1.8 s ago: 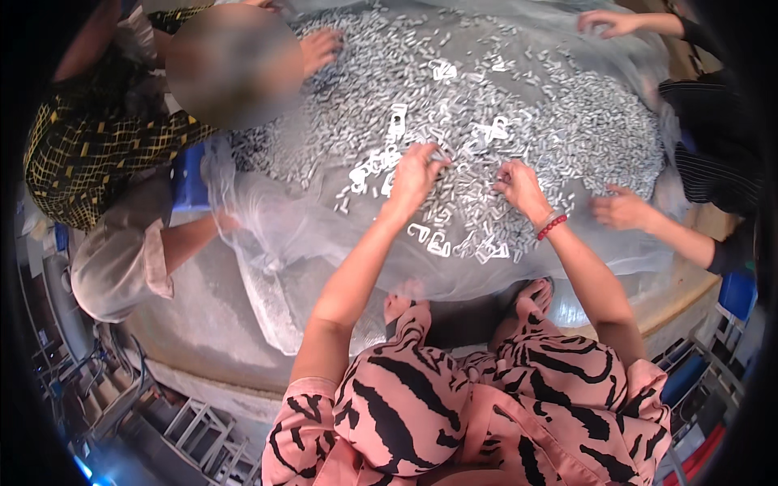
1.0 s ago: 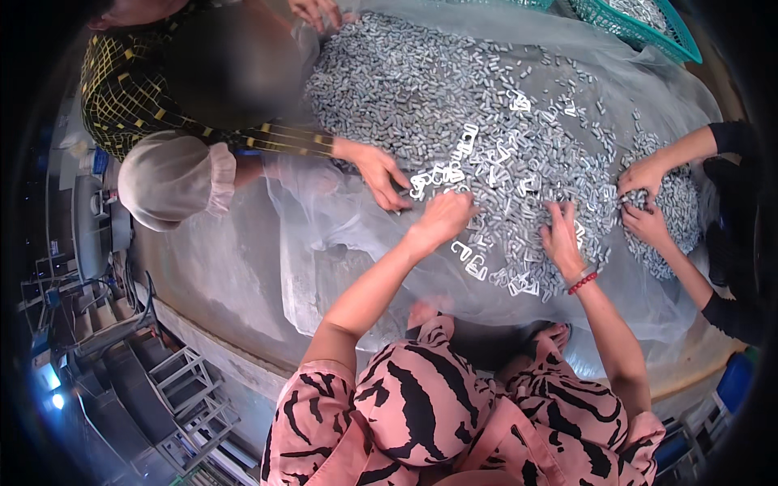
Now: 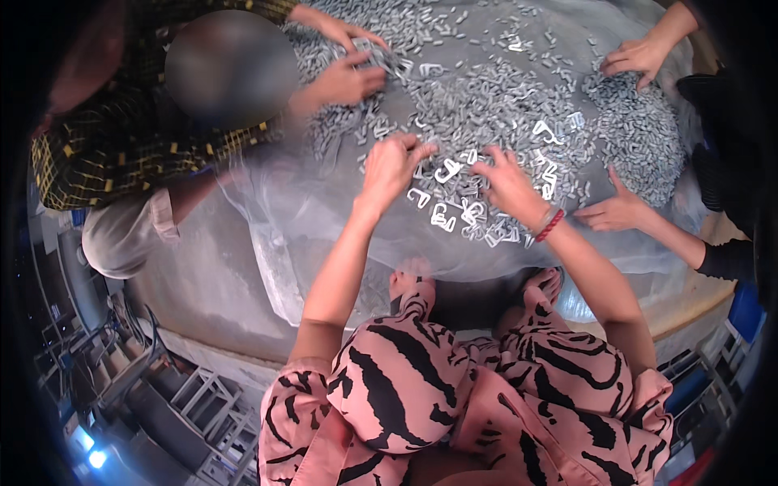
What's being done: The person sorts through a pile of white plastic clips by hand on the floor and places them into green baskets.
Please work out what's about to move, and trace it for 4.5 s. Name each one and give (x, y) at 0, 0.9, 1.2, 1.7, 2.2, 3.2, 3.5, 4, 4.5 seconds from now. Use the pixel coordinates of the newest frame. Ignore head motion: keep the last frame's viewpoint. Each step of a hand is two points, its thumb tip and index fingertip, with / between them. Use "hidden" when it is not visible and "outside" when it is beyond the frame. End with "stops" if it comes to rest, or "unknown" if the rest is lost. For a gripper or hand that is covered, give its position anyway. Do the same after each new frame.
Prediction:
bunch of white plastic clips: hidden (499, 150) (502, 155) (508, 163) (511, 140) (504, 166) (518, 172) (515, 176) (540, 161)
bunch of white plastic clips: hidden (402, 166) (403, 171) (404, 179) (417, 171) (442, 156) (442, 154) (443, 151) (472, 133)
left hand: (433, 150)/(414, 153) (392, 143)/(404, 158) (435, 194)/(420, 182) (410, 154)/(424, 165) (480, 197)/(475, 179) (456, 158)/(464, 137) (466, 170)/(464, 162) (438, 135)/(465, 124) (473, 142)/(473, 133)
right hand: (489, 187)/(476, 164) (505, 147)/(492, 144) (490, 186)/(473, 150) (505, 154)/(497, 142) (512, 143)/(510, 125) (505, 170)/(508, 158) (526, 162)/(521, 162) (502, 181)/(508, 170) (537, 152)/(522, 140)

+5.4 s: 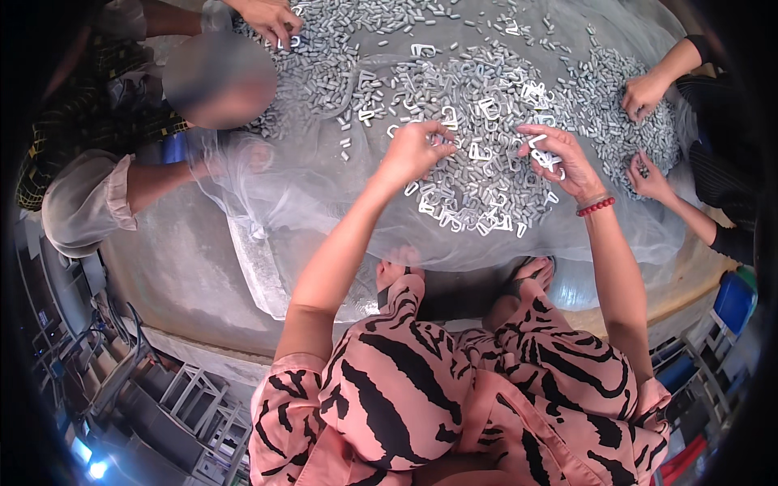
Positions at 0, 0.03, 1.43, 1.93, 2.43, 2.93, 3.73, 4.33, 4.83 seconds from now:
bunch of white plastic clips: (543, 154) (545, 156) (534, 134) (518, 127) hidden hidden hidden hidden hidden
bunch of white plastic clips: hidden hidden hidden hidden hidden hidden (508, 131) (475, 137) (534, 144)
bunch of white plastic clips: hidden hidden hidden hidden hidden hidden (426, 148) (404, 150) (421, 138)
left hand: (456, 148)/(450, 140) (453, 153)/(443, 140) (435, 123)/(428, 111) (521, 145)/(530, 111) (437, 170)/(436, 121) (451, 158)/(458, 141) (430, 153)/(421, 139) (404, 130)/(407, 133) (458, 136)/(456, 118)
right hand: (539, 140)/(520, 132) (543, 140)/(523, 130) (554, 110)/(517, 97) (527, 99)/(494, 90) outside (492, 188)/(486, 157) (505, 123)/(492, 119) (466, 154)/(465, 136) (541, 141)/(528, 128)

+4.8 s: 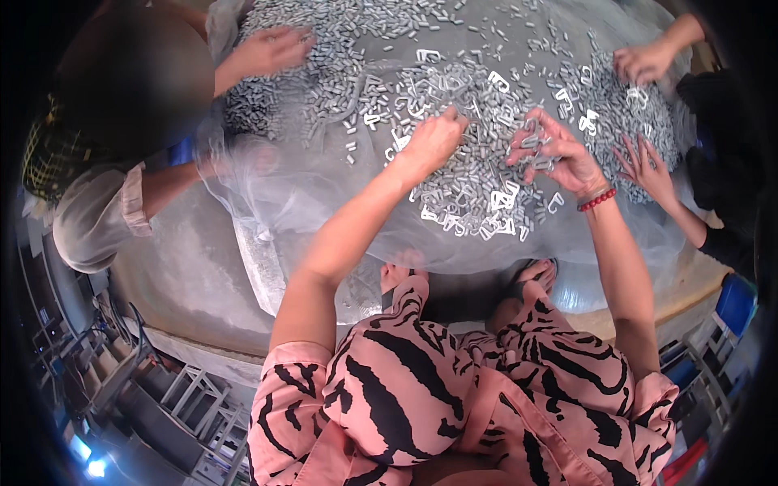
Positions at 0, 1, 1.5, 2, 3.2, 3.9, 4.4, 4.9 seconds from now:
bunch of white plastic clips: (535, 148) (521, 146) (502, 166) (494, 173) hidden hidden hidden hidden
bunch of white plastic clips: (424, 143) (458, 121) (450, 106) hidden hidden hidden hidden hidden
bunch of white plastic clips: hidden hidden hidden hidden (421, 180) (422, 162) (422, 149) (415, 148)
left hand: (460, 141)/(459, 123) (480, 123)/(484, 114) (458, 114)/(455, 102) (490, 146)/(501, 124) (425, 174)/(426, 164) (437, 211)/(432, 195) (439, 157)/(426, 150) (411, 126)/(416, 134)
right hand: (541, 145)/(529, 132) (520, 122)/(509, 123) (500, 155)/(491, 158) (499, 134)/(481, 132) (498, 159)/(496, 139) (494, 141)/(491, 111) (512, 110)/(500, 92) (511, 130)/(499, 119)

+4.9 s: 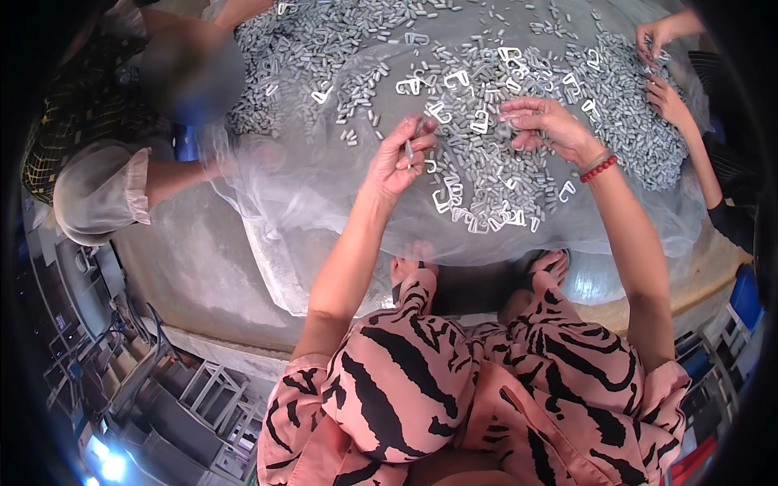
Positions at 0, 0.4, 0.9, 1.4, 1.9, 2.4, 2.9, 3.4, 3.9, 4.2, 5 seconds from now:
bunch of white plastic clips: (415, 140) (418, 137) (422, 134) (436, 120) (455, 141) hidden hidden hidden hidden hidden hidden
bunch of white plastic clips: hidden hidden hidden hidden hidden hidden hidden (423, 117) (429, 125) (432, 129) (427, 116)
left hand: (409, 117)/(415, 125) (420, 170)/(419, 158) (431, 136)/(440, 120) (445, 123)/(439, 113) (440, 122)/(467, 115) outside (460, 156)/(481, 136) (424, 111)/(420, 107) (436, 157)/(426, 140) (439, 131)/(434, 140) (442, 117)/(439, 123)
right hand: (514, 117)/(501, 106) (521, 116)/(507, 103) (499, 152)/(497, 132) (514, 122)/(505, 111) (468, 151)/(455, 113) (536, 89)/(552, 53) (499, 152)/(491, 122) (483, 132)/(481, 121) (500, 138)/(495, 119) (503, 122)/(497, 119) (514, 107)/(513, 102)

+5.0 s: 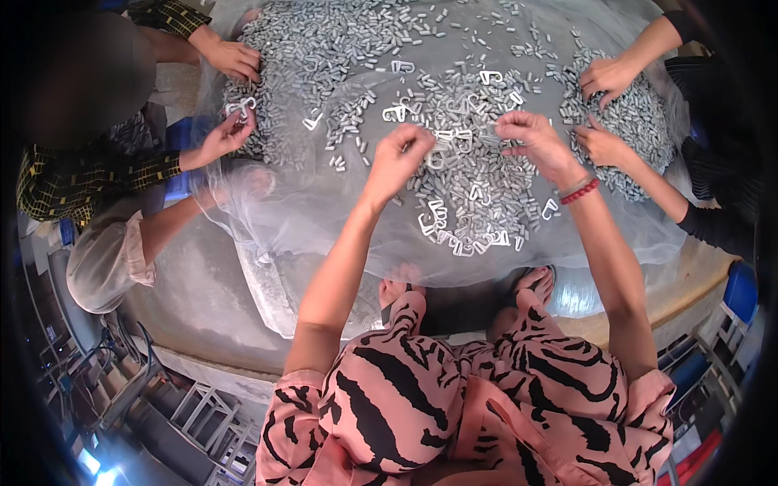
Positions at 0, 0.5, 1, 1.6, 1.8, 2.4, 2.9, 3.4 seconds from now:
bunch of white plastic clips: (413, 143) (447, 149) (375, 153) (427, 141) (388, 152) (408, 147) (338, 160) (385, 177)
bunch of white plastic clips: (508, 126) (517, 130) (469, 154) (484, 146) (489, 144) hidden hidden hidden
left hand: (427, 144)/(425, 150) (453, 155)/(451, 143) (366, 121)/(383, 132) (435, 150)/(429, 139) (393, 140)/(404, 138) (412, 152)/(407, 135) (329, 127)/(344, 145) (395, 178)/(388, 169)
right hand: (497, 132)/(496, 127) (514, 109)/(506, 115) (469, 161)/(476, 154) (474, 137)/(478, 128) (487, 146)/(488, 141) (477, 149)/(484, 150) (488, 193)/(469, 179) (501, 171)/(496, 139)

